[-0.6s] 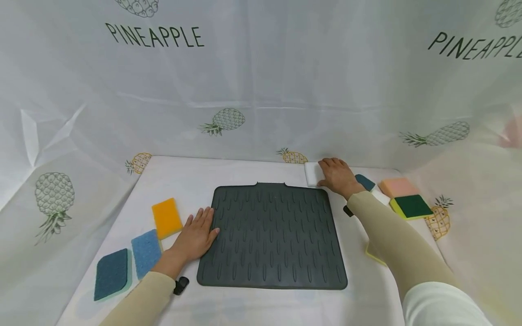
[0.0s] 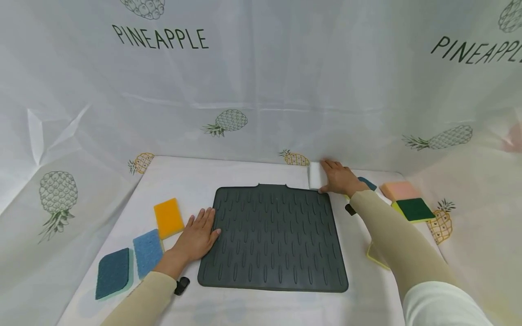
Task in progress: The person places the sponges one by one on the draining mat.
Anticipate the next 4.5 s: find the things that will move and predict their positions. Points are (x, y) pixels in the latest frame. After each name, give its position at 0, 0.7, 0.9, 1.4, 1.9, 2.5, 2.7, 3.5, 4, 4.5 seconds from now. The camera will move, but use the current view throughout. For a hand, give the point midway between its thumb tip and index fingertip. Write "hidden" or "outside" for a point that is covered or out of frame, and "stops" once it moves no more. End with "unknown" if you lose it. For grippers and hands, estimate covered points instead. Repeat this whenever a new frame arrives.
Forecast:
white sponge: (317, 176) (320, 174) (323, 174) (312, 172) (270, 185) (233, 197) (230, 201) (226, 204) stops
right hand: (324, 177) (328, 176) (330, 176) (318, 173) (274, 186) (235, 199) (231, 202) (229, 206) (234, 199) (300, 182)

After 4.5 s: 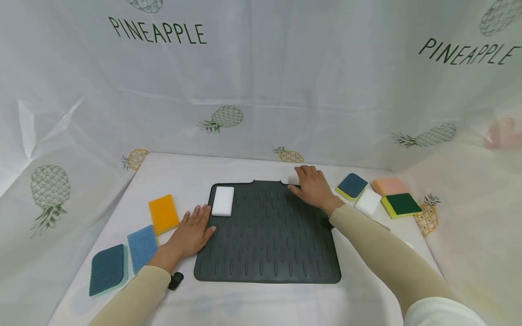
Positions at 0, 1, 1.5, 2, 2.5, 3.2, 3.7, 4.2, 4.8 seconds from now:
blue and yellow sponge: (352, 187) (352, 187) (354, 189) (351, 187) (342, 182) (302, 184) (273, 194) (253, 199) (247, 199)
right hand: (295, 178) (366, 186) (365, 191) (360, 190) (351, 184) (308, 186) (278, 194) (257, 198) (250, 198)

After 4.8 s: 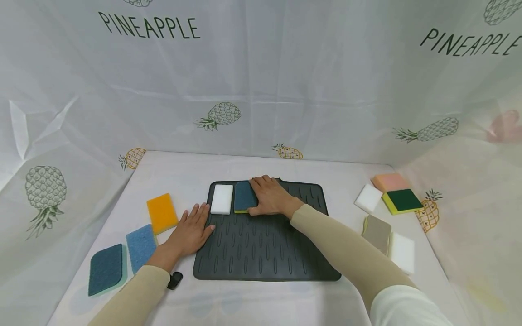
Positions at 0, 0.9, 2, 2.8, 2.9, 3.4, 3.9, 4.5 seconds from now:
right hand: (249, 196) (248, 196) (339, 181) (382, 201) (382, 201) (381, 200) (379, 198) (373, 198)

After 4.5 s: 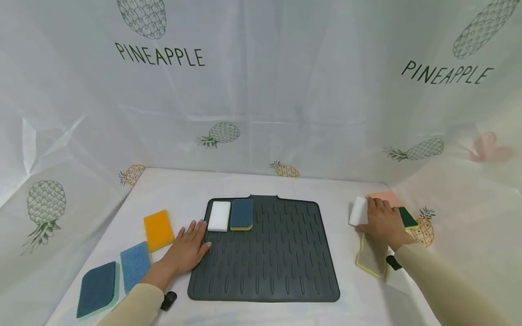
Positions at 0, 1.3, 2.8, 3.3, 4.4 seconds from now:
white sponge: (360, 212) (281, 210) (264, 215) stops
right hand: (368, 215) (284, 211) (266, 217) (266, 217) (306, 198)

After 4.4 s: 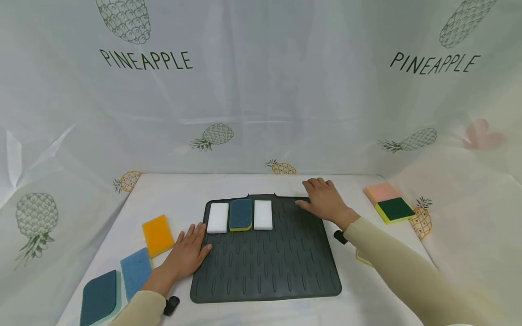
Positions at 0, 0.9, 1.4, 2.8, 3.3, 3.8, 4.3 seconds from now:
pink sponge: (381, 193) (381, 193) (376, 191) (363, 182) (340, 185) (310, 199) (289, 211)
right hand: (303, 195) (390, 195) (389, 197) (373, 193) (351, 191) (320, 202) (295, 212)

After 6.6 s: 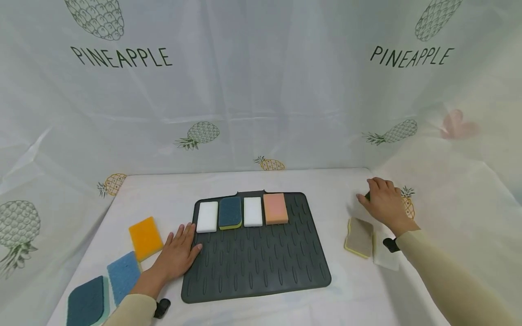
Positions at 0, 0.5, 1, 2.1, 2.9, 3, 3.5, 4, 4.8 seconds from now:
green and yellow sponge: (369, 197) (369, 197) (373, 198) (341, 186) (297, 204) stops
right hand: (369, 190) (389, 200) (390, 202) (354, 190) (303, 203) (302, 204) (302, 205) (300, 202) (303, 213)

